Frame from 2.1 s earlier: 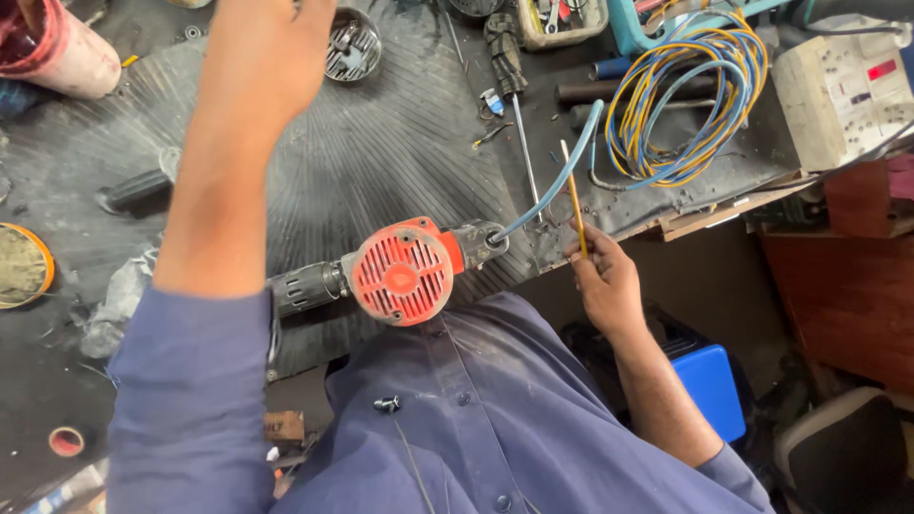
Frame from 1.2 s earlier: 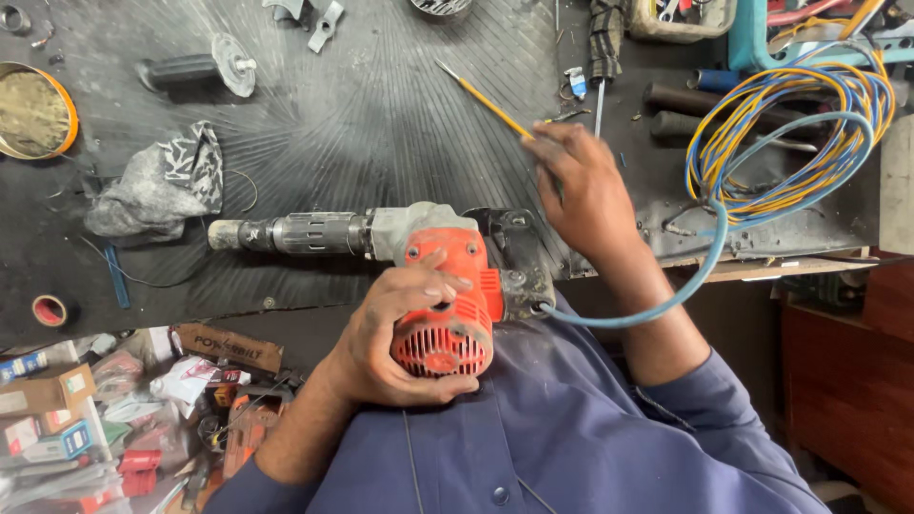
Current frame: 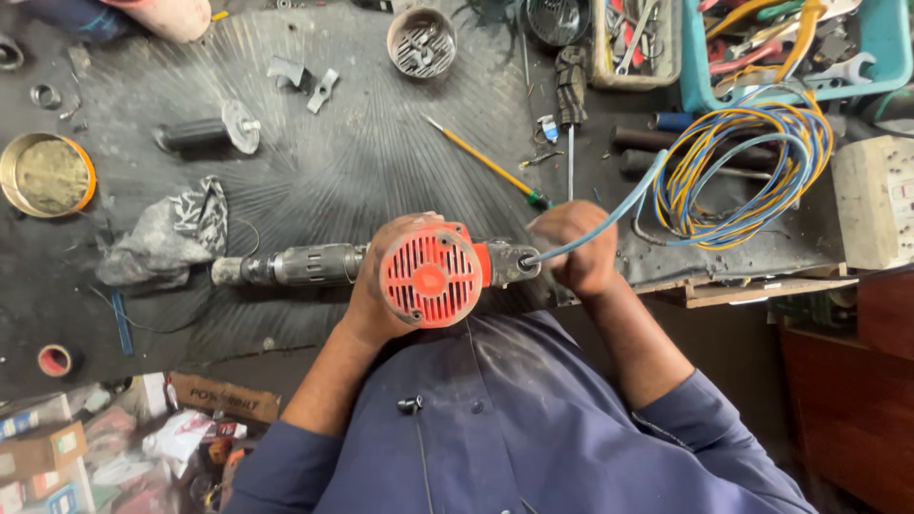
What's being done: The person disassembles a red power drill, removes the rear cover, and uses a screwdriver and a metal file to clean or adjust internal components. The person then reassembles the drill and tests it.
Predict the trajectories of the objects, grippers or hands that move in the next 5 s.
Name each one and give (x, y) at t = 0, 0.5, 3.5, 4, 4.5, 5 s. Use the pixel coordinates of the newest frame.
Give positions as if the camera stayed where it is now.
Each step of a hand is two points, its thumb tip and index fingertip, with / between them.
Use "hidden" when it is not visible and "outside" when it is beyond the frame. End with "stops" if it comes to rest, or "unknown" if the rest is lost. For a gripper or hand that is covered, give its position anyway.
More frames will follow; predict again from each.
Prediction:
red power drill: (417, 270) (408, 266) (274, 293) (256, 300) (232, 305) (289, 295)
dark red T-handle rebar wrench: hidden hidden (561, 320) (559, 278) (553, 270) (506, 203)
left hand: (470, 291)/(428, 226) (466, 292)/(432, 225) (490, 318)/(495, 305) (498, 319)/(495, 311) (489, 329)/(482, 318) (493, 311)/(489, 282)
right hand: (534, 240)/(538, 217) (526, 212)/(551, 198) (701, 477)/(718, 494) unknown

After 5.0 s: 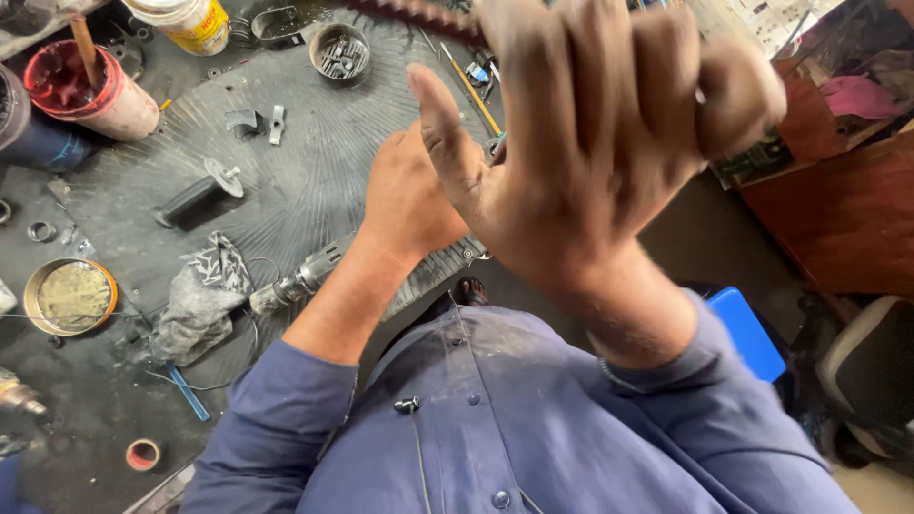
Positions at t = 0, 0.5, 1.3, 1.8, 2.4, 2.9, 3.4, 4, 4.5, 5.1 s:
red power drill: (331, 260) (328, 256) (325, 265) (323, 267) (425, 201) stops
dark red T-handle rebar wrench: (464, 31) (575, 44) (567, 77) (612, 54) (576, 69) (544, 79) (521, 143) (502, 196) (509, 156) (517, 106)
left hand: (492, 181)/(479, 161) (494, 183)/(469, 181) (499, 196)/(467, 184) (502, 202)/(469, 184) (551, 206)/(560, 121) unknown
right hand: (438, 72)/(523, 14) outside/(481, 40) (606, 6)/(533, 56) (594, 70)/(541, 111) outside/(550, 92) (571, 102)/(530, 109) (552, 95)/(506, 101) (554, 81)/(525, 132) (529, 89)/(499, 107) (530, 132)/(564, 97)

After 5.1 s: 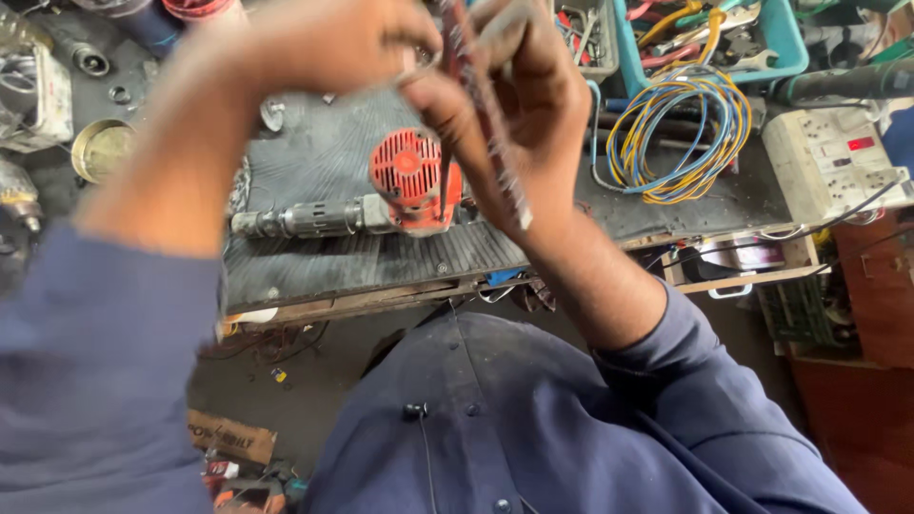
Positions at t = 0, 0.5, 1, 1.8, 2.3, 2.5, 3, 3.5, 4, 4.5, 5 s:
red power drill: (400, 193) (400, 193) (400, 193) (400, 193) (400, 193) (400, 193) (400, 193) (400, 193) (400, 171) (403, 160) (421, 177)
dark red T-handle rebar wrench: (468, 100) (459, 56) (460, 91) (528, 105) (507, 100) (527, 105) (506, 83) (525, 92) (470, 112) (460, 94) (372, 104)
left hand: (402, 86)/(432, 79) (441, 178)/(464, 158) (480, 170)/(451, 122) (466, 204)/(452, 167) (441, 182)/(464, 162) (458, 189)/(448, 149) (434, 174)/(452, 148) (436, 181)/(464, 143) (454, 183)/(481, 142) (446, 167)/(461, 146) (452, 161)/(461, 117)
right hand: (404, 84)/(464, 74) (430, 94)/(454, 78) (402, 134)/(455, 69) (415, 117)/(451, 79) (440, 108)/(463, 101) (416, 124)/(452, 107) (425, 133)/(441, 93) (477, 149)/(482, 109) (448, 239)/(456, 216) (444, 225)/(451, 208) (438, 224)/(449, 210)

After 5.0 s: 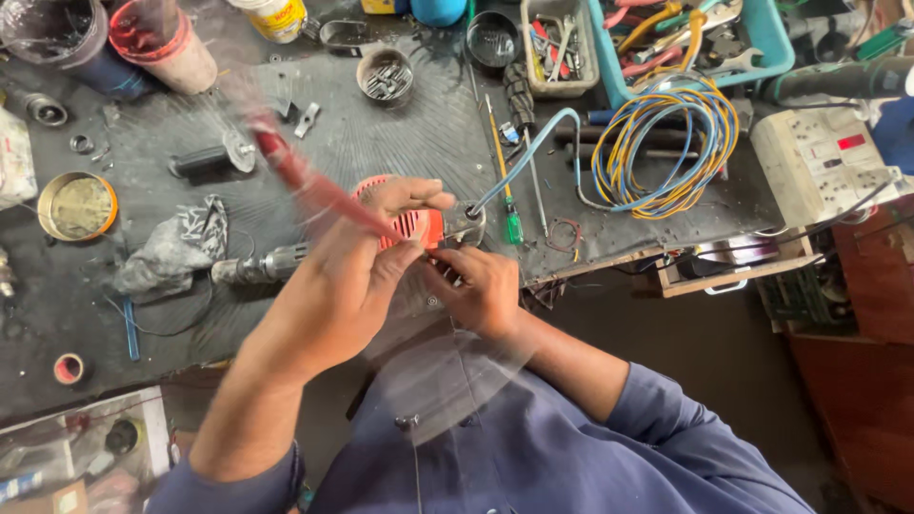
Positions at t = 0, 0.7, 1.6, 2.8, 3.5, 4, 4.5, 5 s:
red power drill: (400, 224) (411, 232) (392, 217) (410, 216) (423, 237) (376, 185) (297, 228) (221, 269)
dark red T-handle rebar wrench: (331, 197) (375, 173) (358, 143) (382, 126) (437, 117) (398, 178) (387, 131) (371, 166)
left hand: (422, 244)/(428, 200) (408, 244)/(423, 210) (430, 238)/(380, 158) (422, 159)/(413, 152) (439, 208)/(410, 191) (397, 264)/(433, 237) (396, 225)/(407, 201) (401, 192)/(378, 155)
right hand: (422, 269)/(431, 254) (425, 266)/(430, 253) (422, 261)/(431, 247) (419, 244)/(427, 229) (422, 257)/(431, 241) (423, 262)/(431, 252) (419, 255)/(430, 241) (424, 257)/(434, 243)

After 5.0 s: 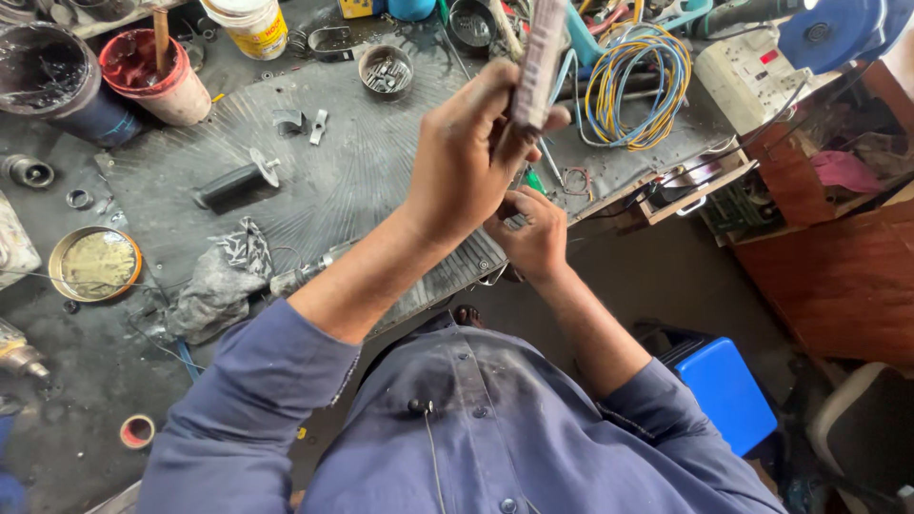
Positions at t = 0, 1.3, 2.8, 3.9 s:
red power drill: (326, 263) (465, 198) (447, 187) (430, 180)
dark red T-handle rebar wrench: (528, 100) (489, 144) (264, 59) (457, 41)
left hand: (559, 115)/(535, 88) (459, 173)/(466, 134) (319, 100)/(332, 74) (447, 127)/(451, 117)
right hand: (489, 215)/(496, 200) (576, 153)/(571, 144) (449, 201)/(435, 124) (508, 116)/(512, 12)

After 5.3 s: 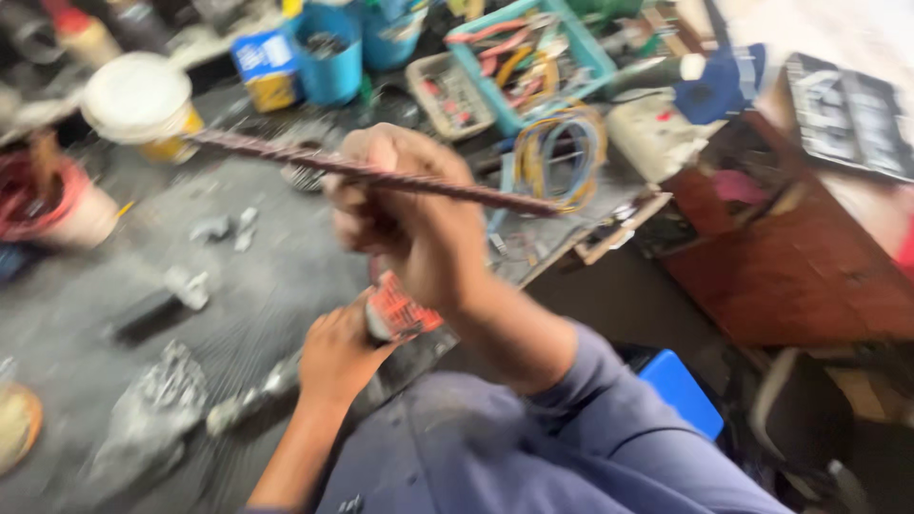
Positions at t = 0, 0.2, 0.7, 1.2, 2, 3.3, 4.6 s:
dark red T-handle rebar wrench: (378, 177) (384, 186) (362, 204) (373, 182) (332, 168) (360, 220) (367, 172)
left hand: (404, 341)/(370, 292) (412, 339)/(373, 298) (398, 342)/(371, 312) (259, 284)/(282, 152) (322, 203)/(259, 120) (305, 192)/(148, 193) (387, 262)/(394, 235)
right hand: (377, 140)/(366, 203) (399, 163)/(365, 196) (360, 163)/(341, 192) (376, 124)/(350, 173) (355, 224)/(347, 184) (330, 235)/(338, 206) (374, 216)/(353, 189)

